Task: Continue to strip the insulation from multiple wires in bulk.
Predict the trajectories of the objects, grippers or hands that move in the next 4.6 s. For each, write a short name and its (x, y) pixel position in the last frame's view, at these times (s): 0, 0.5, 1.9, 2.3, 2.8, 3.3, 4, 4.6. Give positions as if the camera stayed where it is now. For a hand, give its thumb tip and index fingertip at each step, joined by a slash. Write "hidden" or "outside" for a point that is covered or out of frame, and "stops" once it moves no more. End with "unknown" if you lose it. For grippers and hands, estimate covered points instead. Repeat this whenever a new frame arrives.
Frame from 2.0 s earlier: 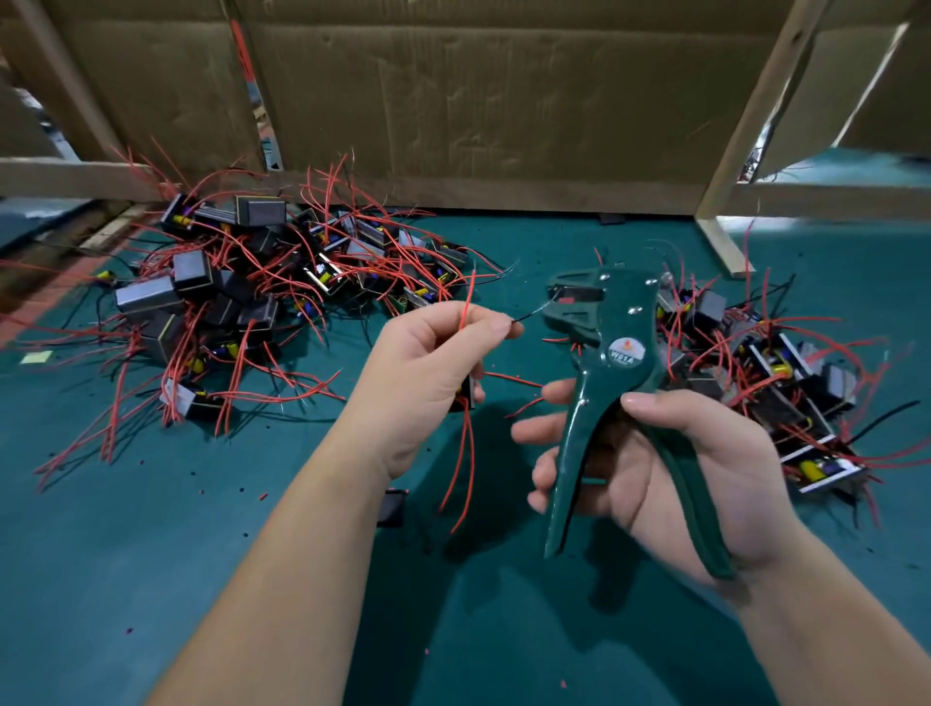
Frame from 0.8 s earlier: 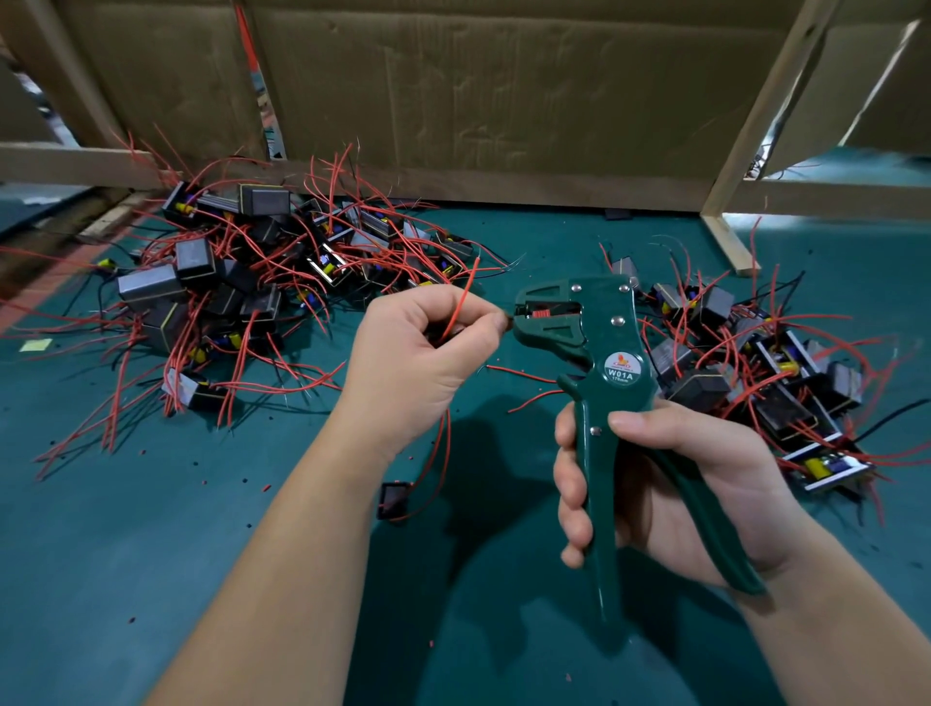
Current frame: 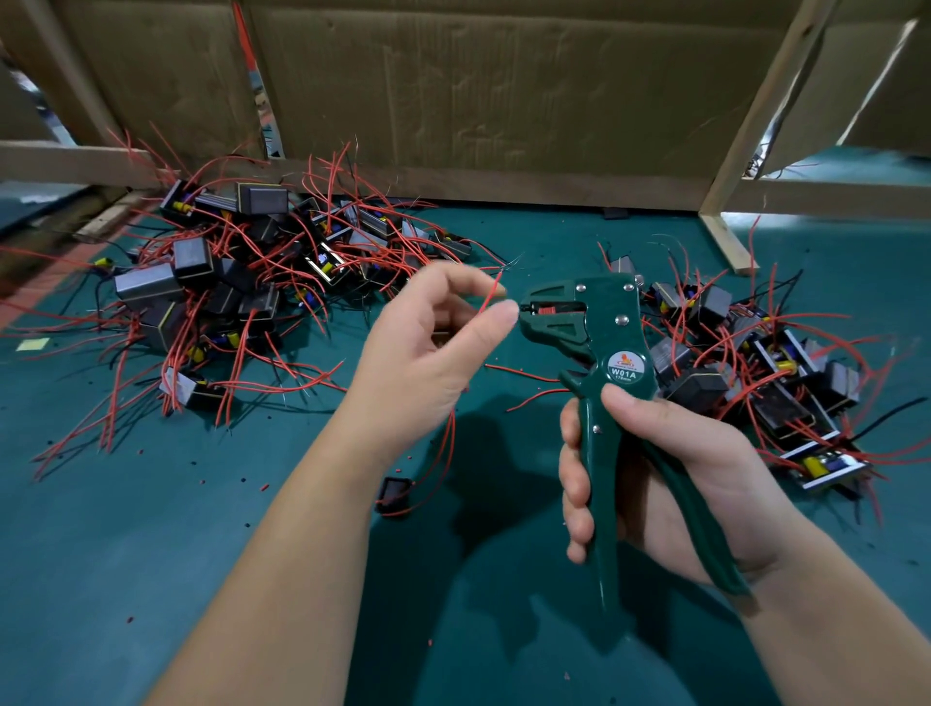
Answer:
green wire stripper: (618, 393) (642, 368) (616, 401) (614, 403) (615, 404) (616, 380) (656, 364) (612, 382)
black module with red wires: hidden (470, 394) (456, 372) (458, 372) (460, 373) (475, 379) hidden hidden
left hand: (500, 299)/(502, 309) (515, 326)/(510, 354) (486, 310)/(484, 334) (489, 313)/(485, 334) (490, 311)/(487, 337) (453, 266)/(524, 317) (421, 349)/(412, 321) (461, 301)/(493, 285)
right hand: (612, 403)/(563, 439) (646, 376)/(568, 386) (624, 419)/(546, 449) (619, 418)/(544, 449) (618, 399)/(555, 454) (621, 370)/(536, 399) (588, 390)/(602, 350) (584, 413)/(533, 390)

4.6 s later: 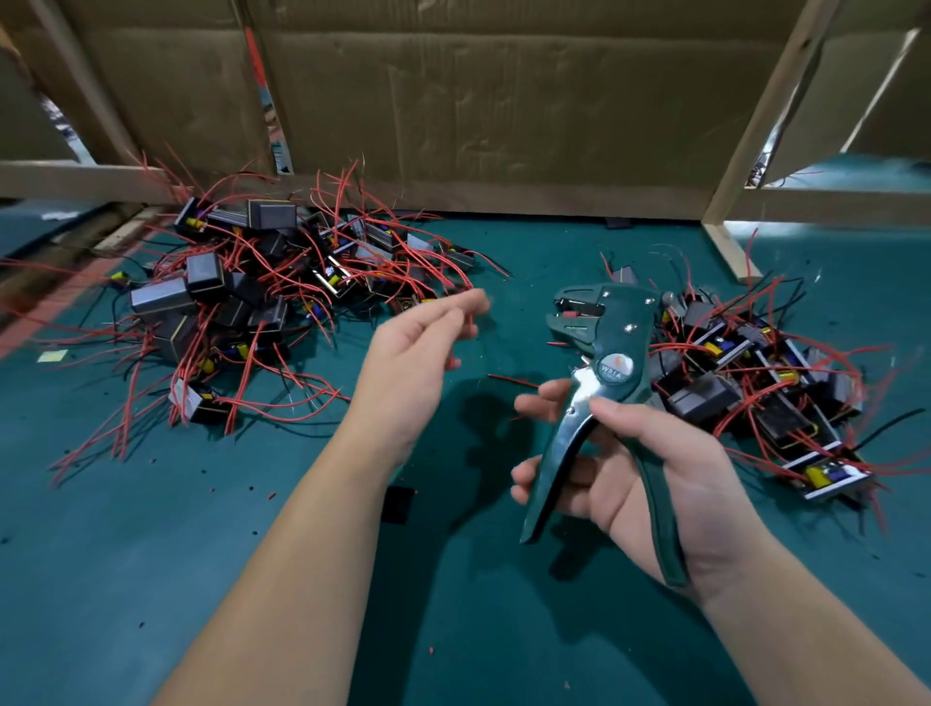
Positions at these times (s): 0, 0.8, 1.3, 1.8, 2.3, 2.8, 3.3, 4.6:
green wire stripper: (608, 393) (575, 439) (620, 393) (648, 372) (646, 375) (625, 389) (603, 415) (603, 421)
black module with red wires: hidden (519, 406) (445, 353) (468, 402) (466, 401) (431, 370) (429, 378) (432, 380)
left hand: (462, 313)/(494, 297) (553, 366)/(551, 387) (456, 303)/(476, 319) (526, 346)/(530, 362) (535, 356)/(530, 357) (472, 315)/(469, 328) (475, 327)/(473, 341) (476, 331)/(471, 344)
right hand: (579, 424)/(531, 400) (570, 479)/(477, 442) (623, 434)/(513, 396) (643, 407)/(545, 346) (615, 412)/(545, 353) (655, 408)/(536, 391) (596, 444)/(528, 445) (599, 413)/(548, 461)

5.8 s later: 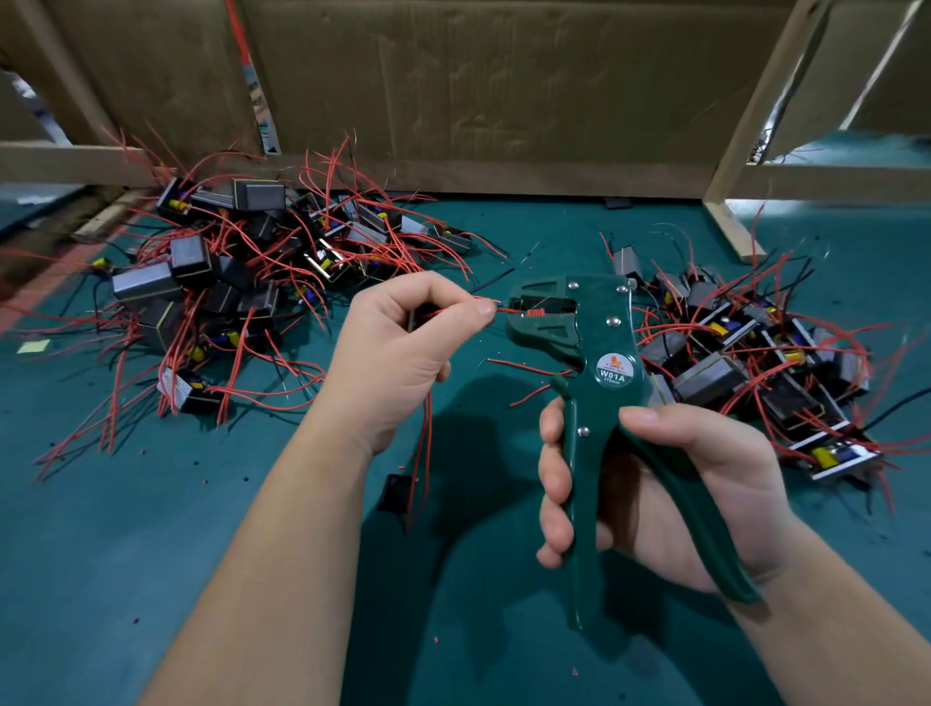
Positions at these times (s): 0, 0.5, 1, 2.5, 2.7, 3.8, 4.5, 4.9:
green wire stripper: (610, 397) (618, 397) (606, 389) (626, 371) (624, 375) (639, 368) (615, 396) (609, 403)
black module with red wires: (423, 316) (431, 319) (471, 347) hidden hidden hidden hidden hidden
left hand: (491, 305)/(483, 326) (498, 308)/(490, 335) (405, 242)/(509, 285) (461, 279)/(450, 241) (470, 275)/(483, 277) (515, 313)/(519, 324) (493, 319)/(494, 323) (499, 332)/(499, 334)
right hand: (616, 421)/(532, 433) (639, 373)/(556, 439) (615, 413)/(513, 410) (598, 410)/(537, 362) (631, 403)/(522, 363) (617, 442)/(532, 358) (622, 437)/(533, 436) (605, 438)/(535, 447)

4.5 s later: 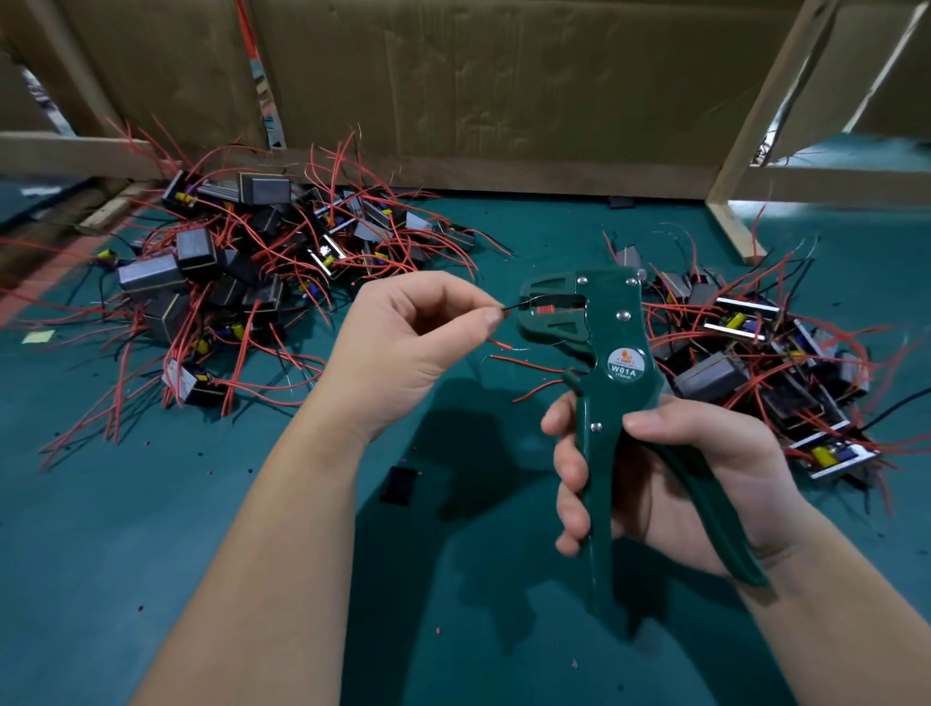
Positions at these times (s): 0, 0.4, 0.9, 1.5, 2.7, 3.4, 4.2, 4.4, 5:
green wire stripper: (620, 392) (614, 399) (620, 400) (593, 394) (609, 375) (709, 337) (689, 343) (684, 342) (679, 344)
black module with red wires: hidden hidden hidden (455, 370) (487, 384) hidden hidden hidden hidden
left hand: (498, 315)/(499, 318) (505, 328)/(504, 330) (513, 327)/(507, 344) (504, 307)/(500, 320) (376, 249)/(529, 290) (438, 339)/(421, 321) (536, 350)/(556, 341) (533, 344)/(552, 339) (363, 271)/(359, 197)
right hand: (627, 432)/(537, 430) (610, 433)/(540, 441) (596, 412)/(562, 446) (595, 412)/(523, 421) (616, 369)/(509, 363) (680, 336)/(625, 348) (715, 349)/(577, 298) (710, 356)/(577, 299) (709, 368)/(580, 300)

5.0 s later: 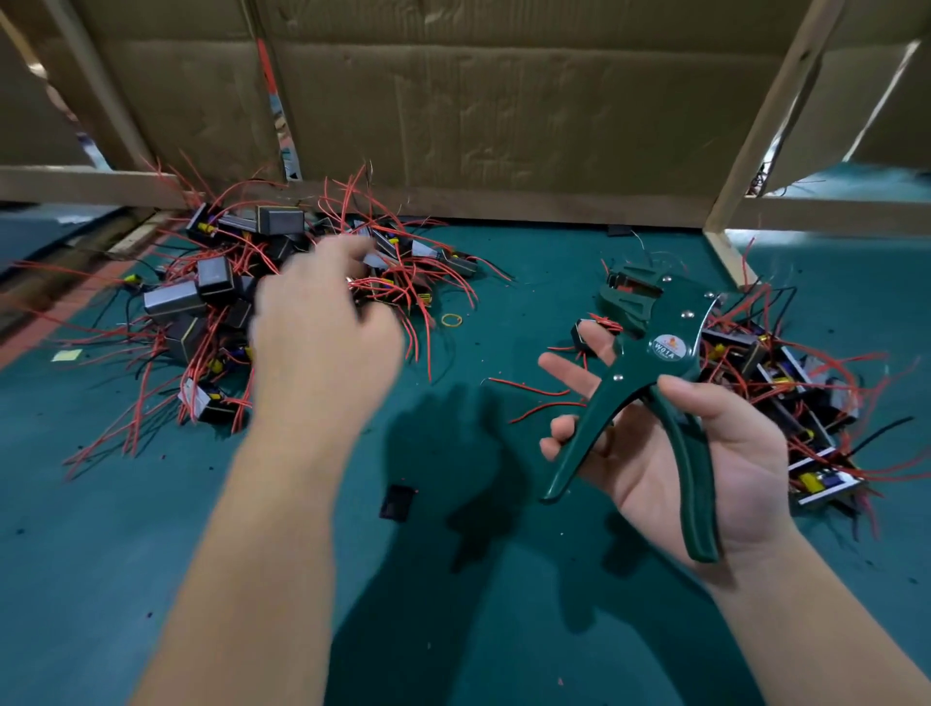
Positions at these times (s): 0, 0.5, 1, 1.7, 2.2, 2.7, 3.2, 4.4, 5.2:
green wire stripper: (655, 373) (642, 379) (642, 380) (631, 387) (629, 390) (634, 388) (638, 387) (660, 378) (664, 378)
tangled bunch of wired modules: (208, 344) (206, 349) (316, 371) (316, 349) (294, 381) (322, 414) stops
black module with red wires: hidden hidden hidden hidden hidden hidden hidden (333, 206) (312, 269)
left hand: (366, 300)/(364, 232) (256, 376)/(228, 338) (351, 334)/(310, 291) (317, 310)/(314, 296) (361, 386)/(346, 333) (292, 246)/(317, 246) (303, 223)/(305, 214) (311, 175)/(358, 186) (375, 207)/(354, 239)
right hand: (675, 397)/(567, 329) (657, 400)/(557, 336) (649, 398)/(561, 339) (639, 416)/(541, 350) (636, 409)/(543, 351) (642, 406)/(549, 349) (647, 404)/(549, 348) (648, 387)/(591, 336) (689, 405)/(580, 342)

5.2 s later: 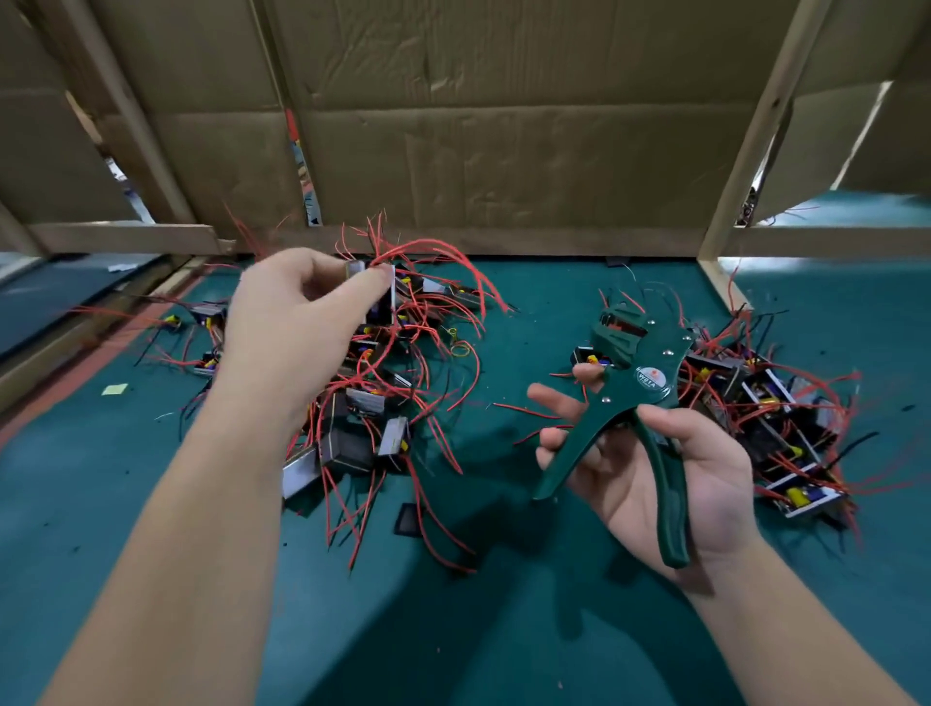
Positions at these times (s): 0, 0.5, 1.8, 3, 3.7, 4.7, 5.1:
green wire stripper: (637, 399) (640, 398) (564, 444) (583, 436) (542, 452) (599, 417) (697, 375)
black module with red wires: (333, 309) (321, 342) stops
black module with red wires: (372, 293) (460, 370) (389, 361) (400, 362) (383, 370) (520, 389) hidden
left hand: (387, 258)/(369, 284) (481, 340)/(473, 336) (461, 338)/(388, 323) (476, 349)/(397, 327) (449, 339)/(379, 334) (503, 353)/(527, 361) (424, 416)/(451, 368)
right hand: (652, 421)/(568, 368) (650, 411)/(572, 362) (537, 476)/(501, 470) (564, 418)/(528, 451) (517, 490)/(481, 471) (565, 447)/(521, 382) (638, 396)/(644, 380)

